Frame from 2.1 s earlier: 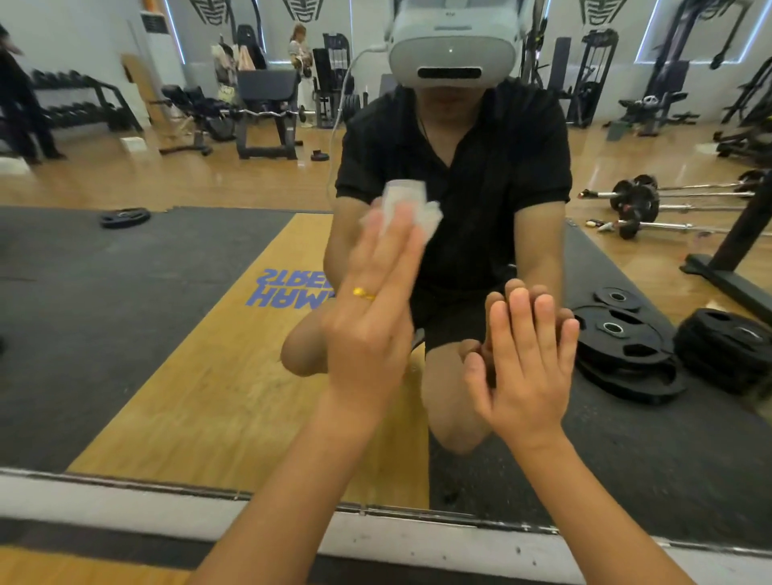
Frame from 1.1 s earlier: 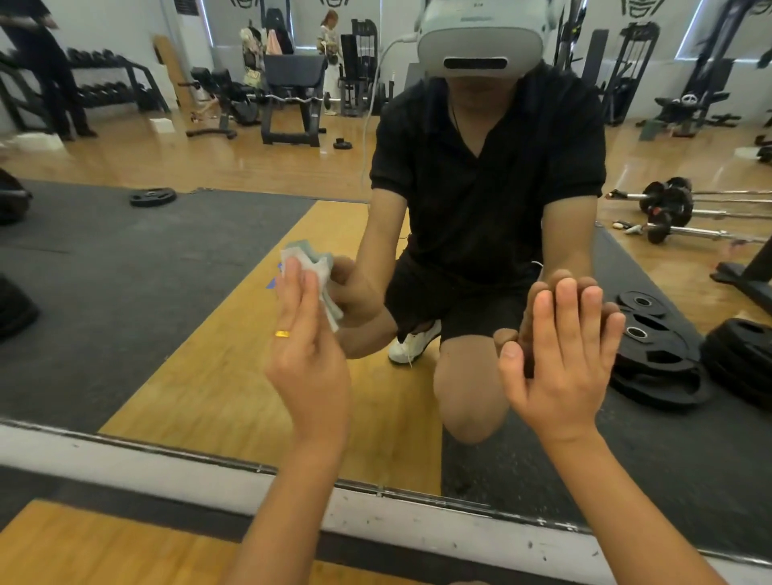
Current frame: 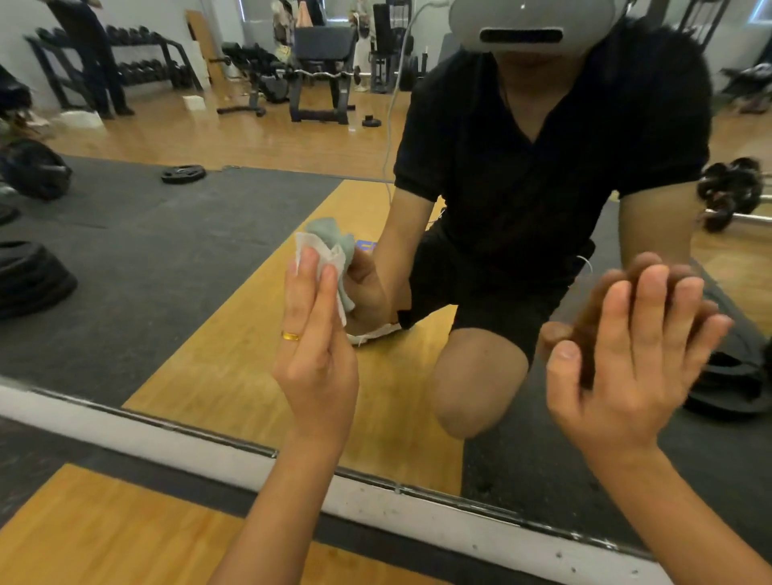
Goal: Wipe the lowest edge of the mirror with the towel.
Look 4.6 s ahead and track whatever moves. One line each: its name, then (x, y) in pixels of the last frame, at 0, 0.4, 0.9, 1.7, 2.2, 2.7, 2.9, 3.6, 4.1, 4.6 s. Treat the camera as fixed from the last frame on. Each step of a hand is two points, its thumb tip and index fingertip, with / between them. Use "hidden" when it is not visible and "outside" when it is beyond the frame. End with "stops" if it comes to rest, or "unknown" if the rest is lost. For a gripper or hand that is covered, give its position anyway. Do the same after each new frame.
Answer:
small white towel: (323, 263) (246, 273) (185, 265) (89, 268) (80, 295) (80, 289) (65, 259) (118, 215) outside outside
left hand: (323, 298)/(312, 269) (251, 309)/(240, 282) (202, 299)/(189, 272) (111, 288)/(94, 263) (90, 312)/(70, 290) (95, 312)/(75, 291) (81, 286)/(64, 262) (120, 250)/(109, 220) outside outside
right hand: (578, 331)/(637, 275) (320, 341)/(311, 290) (318, 332)/(306, 287) (310, 331)/(298, 290) (258, 358)/(243, 317) (200, 345)/(175, 307) (197, 345)/(177, 308) (187, 344)/(174, 311) (196, 352)/(181, 318) (213, 346)/(186, 308)

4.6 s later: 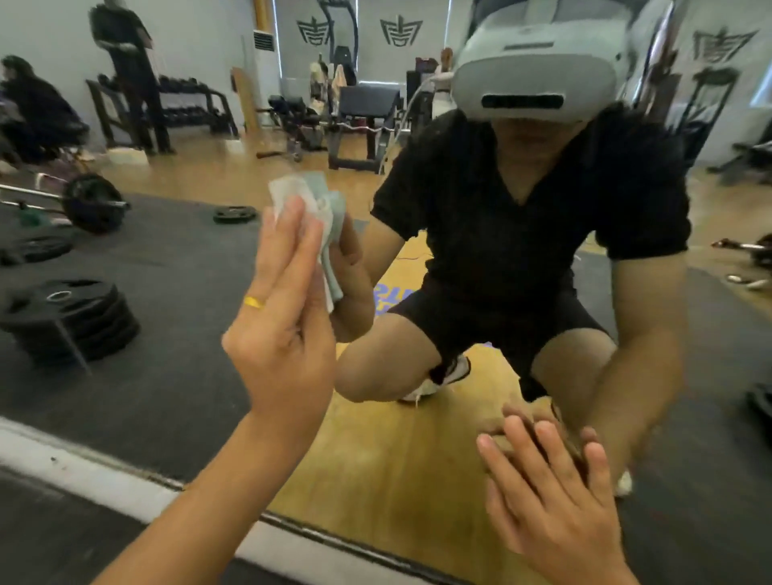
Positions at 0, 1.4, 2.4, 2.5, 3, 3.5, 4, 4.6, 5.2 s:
small white towel: (304, 220) (268, 357) (432, 270) (312, 253) (277, 382) (142, 331) (164, 318) (101, 338) (129, 384)
left hand: (307, 268)/(297, 229) (265, 388)/(266, 362) (369, 280)/(421, 270) (277, 289)/(293, 264) (274, 416)/(274, 386) (150, 345)/(125, 314) (164, 344)/(149, 310) (111, 354)/(87, 324) (135, 396)/(110, 376)
right hand: (494, 473)/(482, 427) (431, 433)/(415, 379) (406, 406)/(389, 359) stops

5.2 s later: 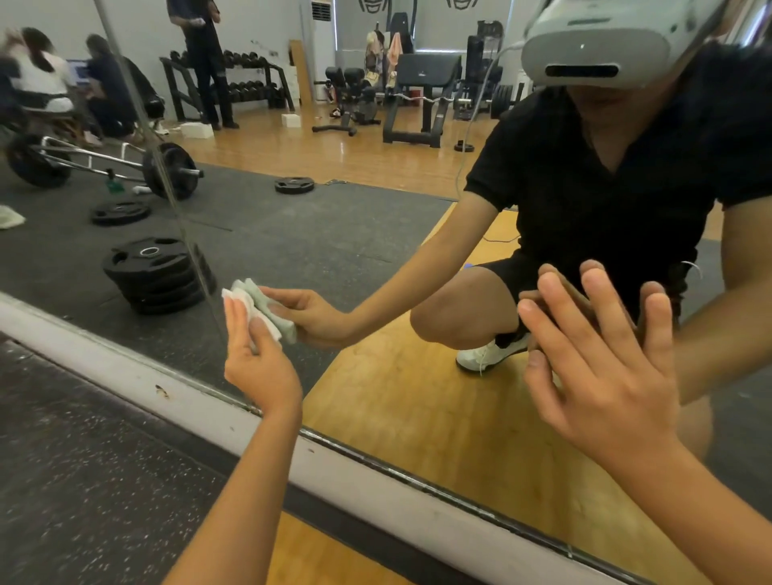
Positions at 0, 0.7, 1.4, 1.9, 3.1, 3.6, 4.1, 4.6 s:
small white towel: (251, 312) (264, 346) (266, 341) (268, 329) (320, 349) (316, 362) (315, 372) (326, 376)
left hand: (257, 323)/(236, 303) (271, 353)/(253, 334) (269, 349)/(247, 331) (267, 339)/(247, 318) (320, 358)/(301, 334) (320, 366)/(292, 345) (319, 375)/(290, 356) (328, 380)/(300, 362)
right hand: (543, 339)/(539, 287) (501, 406)/(489, 358) (496, 410)/(487, 366) (498, 410)/(487, 366) (499, 420)/(488, 374) stops

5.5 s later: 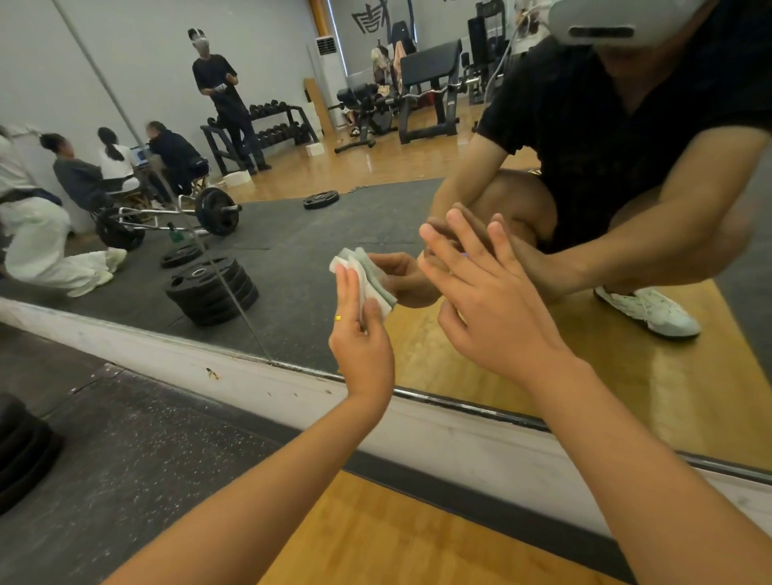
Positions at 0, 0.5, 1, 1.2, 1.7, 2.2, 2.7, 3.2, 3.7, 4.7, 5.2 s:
small white towel: (361, 283) (406, 286) (395, 296) (387, 293) (422, 277) (443, 266) (464, 263) (488, 260) (556, 260) (548, 288) (531, 171)
left hand: (368, 299)/(345, 268) (408, 302)/(382, 262) (353, 298)/(345, 262) (358, 296)/(344, 259) (359, 296)/(345, 261) (360, 295)/(346, 258) (363, 301)/(345, 269) (387, 308)/(374, 271) (458, 284)/(451, 239) stops
right hand: (448, 291)/(423, 248) (458, 324)/(431, 291) (394, 318)/(418, 271) (369, 308)/(412, 271) (422, 295)/(439, 265) (441, 282)/(452, 251) (459, 278)/(485, 247) (489, 277)/(509, 239) (557, 279)/(570, 259) (561, 296)/(558, 263) (565, 185)/(567, 132)

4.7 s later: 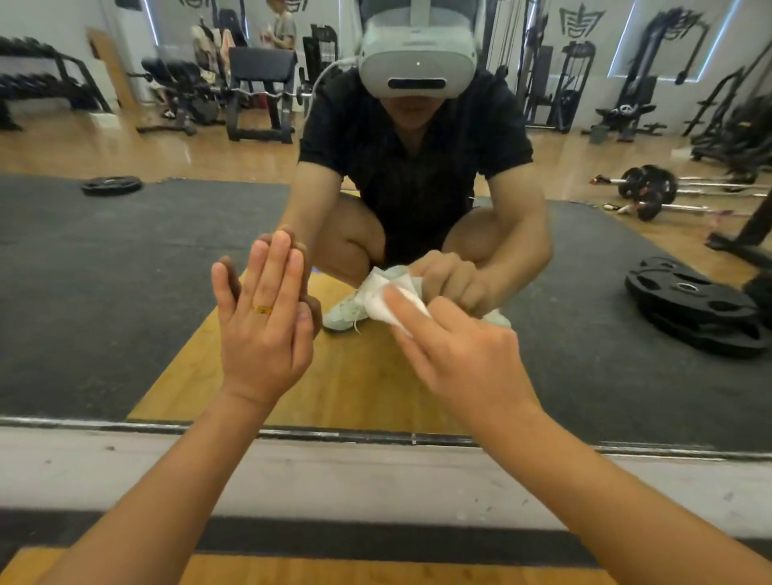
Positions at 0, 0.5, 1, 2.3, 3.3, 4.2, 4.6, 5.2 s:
small white towel: (392, 300) (379, 174) (484, 207) (558, 231) (581, 312) (699, 215) (689, 215) (626, 238)
left hand: (298, 298)/(289, 244) (298, 297)/(287, 243) (297, 295)/(284, 242) (304, 299)/(287, 242) (440, 316)/(445, 253) stops
right hand: (405, 308)/(400, 275) (410, 194)/(412, 141) (506, 234)/(511, 190) (557, 268)/(563, 230) (617, 316)/(612, 281) (694, 245)/(708, 208) (683, 247)/(698, 211) (637, 254)/(653, 220)

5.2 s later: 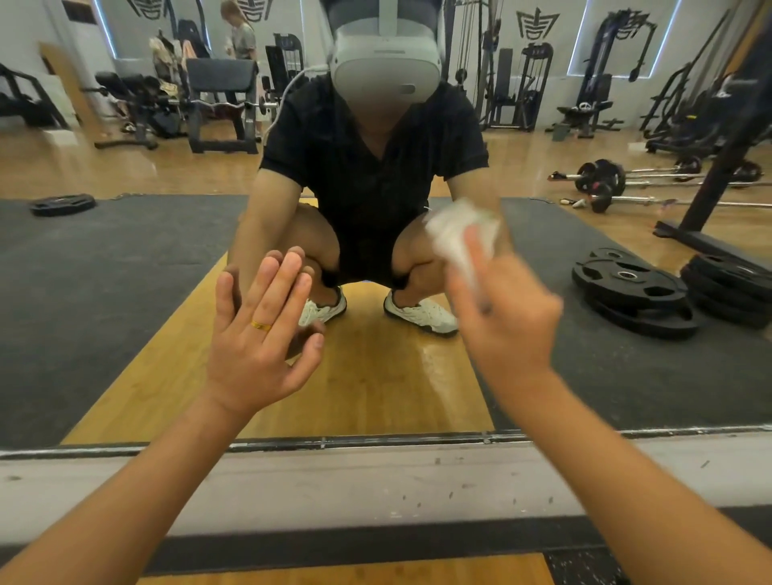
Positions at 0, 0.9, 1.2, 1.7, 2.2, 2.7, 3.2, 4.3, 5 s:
small white towel: (461, 236) (529, 225) (495, 292) (545, 276) (662, 197) (674, 145) (654, 212) (694, 240) (659, 298)
left hand: (314, 318)/(299, 262) (416, 320)/(428, 264) (433, 312)/(440, 261) (437, 311)/(444, 262) (436, 310)/(442, 265) (437, 307)/(443, 264) (470, 314)/(477, 267) (614, 290)/(639, 232) (614, 285)/(631, 244)
right hand: (469, 252)/(483, 219) (538, 246)/(550, 213) (505, 305)/(510, 272) (558, 292)/(564, 260) (657, 221)/(681, 184) (668, 163)/(685, 137) (656, 226)/(685, 198) (706, 255)/(723, 219) (677, 308)/(675, 279)

